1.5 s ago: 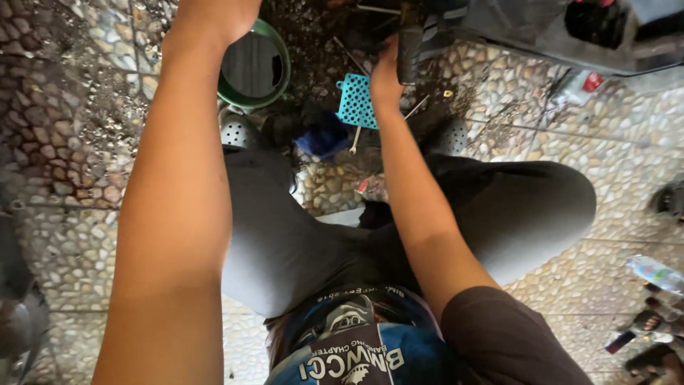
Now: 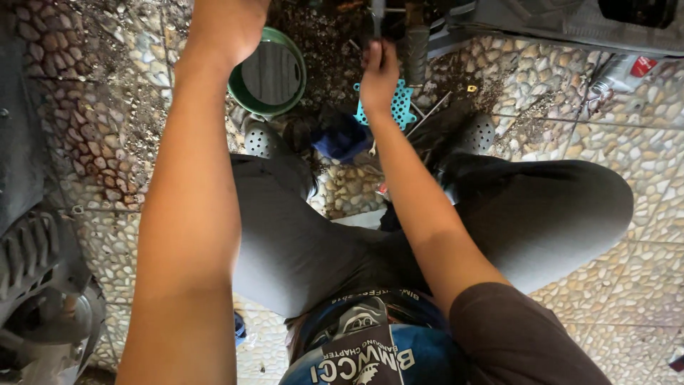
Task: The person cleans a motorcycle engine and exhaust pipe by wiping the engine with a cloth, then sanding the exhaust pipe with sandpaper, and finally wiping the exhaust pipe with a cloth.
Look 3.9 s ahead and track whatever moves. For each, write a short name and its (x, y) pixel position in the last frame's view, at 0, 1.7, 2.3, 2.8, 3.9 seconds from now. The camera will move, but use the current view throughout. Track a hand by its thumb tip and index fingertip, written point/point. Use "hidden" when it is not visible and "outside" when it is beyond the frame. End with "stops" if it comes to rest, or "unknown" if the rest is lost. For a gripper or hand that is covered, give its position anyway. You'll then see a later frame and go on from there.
dark blue cloth: (341, 139) (341, 139) (329, 129) (401, 109) (387, 84)
left hand: outside (262, 11)/(250, 23) (285, 19)/(288, 15) (389, 95)/(385, 71) (371, 94)/(362, 96)
right hand: (377, 43)/(370, 46) (363, 125)/(385, 124) (341, 146)/(342, 134) (401, 72)/(406, 72) (387, 77)/(390, 71)

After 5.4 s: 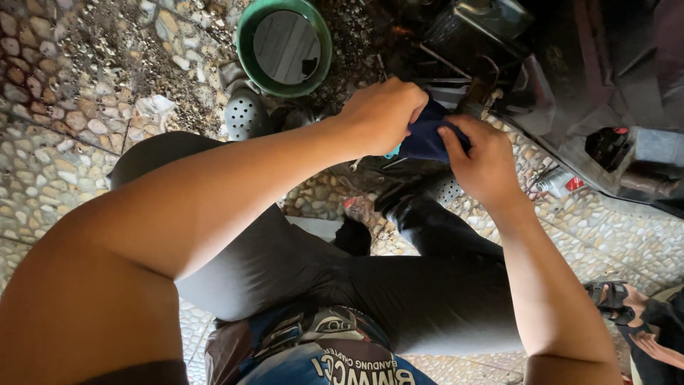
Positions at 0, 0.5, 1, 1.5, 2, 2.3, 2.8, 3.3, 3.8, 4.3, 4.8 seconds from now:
dark blue cloth: (431, 133) (425, 132) (426, 133) (425, 133) (424, 133) (424, 131) (430, 129) (449, 128) (399, 102) (430, 23) (432, 19)
left hand: (404, 131)/(406, 120) (389, 118)/(403, 115) (396, 131)/(391, 123) (376, 114)/(388, 106) (366, 119)/(373, 114) (376, 113)/(397, 94) (401, 103)/(406, 101) (412, 102)/(423, 99) (371, 55)/(368, 44) (360, 41)/(363, 27) (372, 44)/(365, 31)
right hand: (442, 130)/(446, 121) (441, 129)/(446, 117) (441, 129)/(445, 118) (442, 129)/(447, 118) (442, 128)/(447, 116) (442, 127)/(447, 116) (436, 132)/(452, 112) (511, 133)/(507, 100) (405, 93)/(441, 67) (442, 19)/(482, 24) (457, 19)/(489, 30)

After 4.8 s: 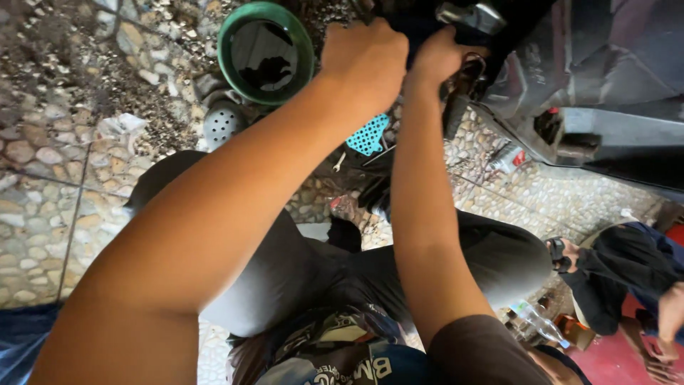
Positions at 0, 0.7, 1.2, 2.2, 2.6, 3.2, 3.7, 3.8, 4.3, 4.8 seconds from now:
dark blue cloth: (422, 32) (424, 25) (432, 35) (414, 74) (413, 75) (412, 53) (392, 67) (396, 69) (416, 82) (429, 100)
left hand: (393, 73)/(385, 59) (391, 75)/(385, 62) (406, 75)/(390, 61) (385, 84)/(369, 62) (385, 83)/(362, 66) (391, 86)/(374, 68) (391, 83)/(373, 72) (389, 81)/(373, 73) (373, 82)/(368, 77) (363, 74)/(352, 78)
right hand: (446, 32)/(476, 43) (409, 33)/(452, 33) (406, 53)/(431, 33) (440, 75)/(450, 73) (441, 75)/(451, 74) (398, 72)/(420, 51) (383, 90)/(403, 57) (394, 92)/(406, 59) (412, 100)/(421, 67) (432, 108)/(445, 80)

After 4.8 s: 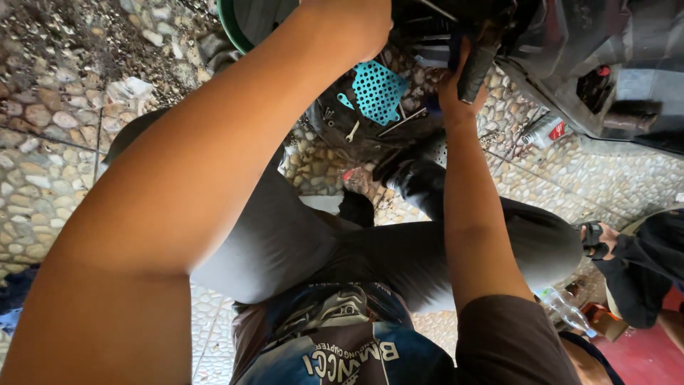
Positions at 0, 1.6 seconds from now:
dark blue cloth: (449, 62) (418, 87)
right hand: (452, 71)/(468, 37) (441, 76)/(448, 73)

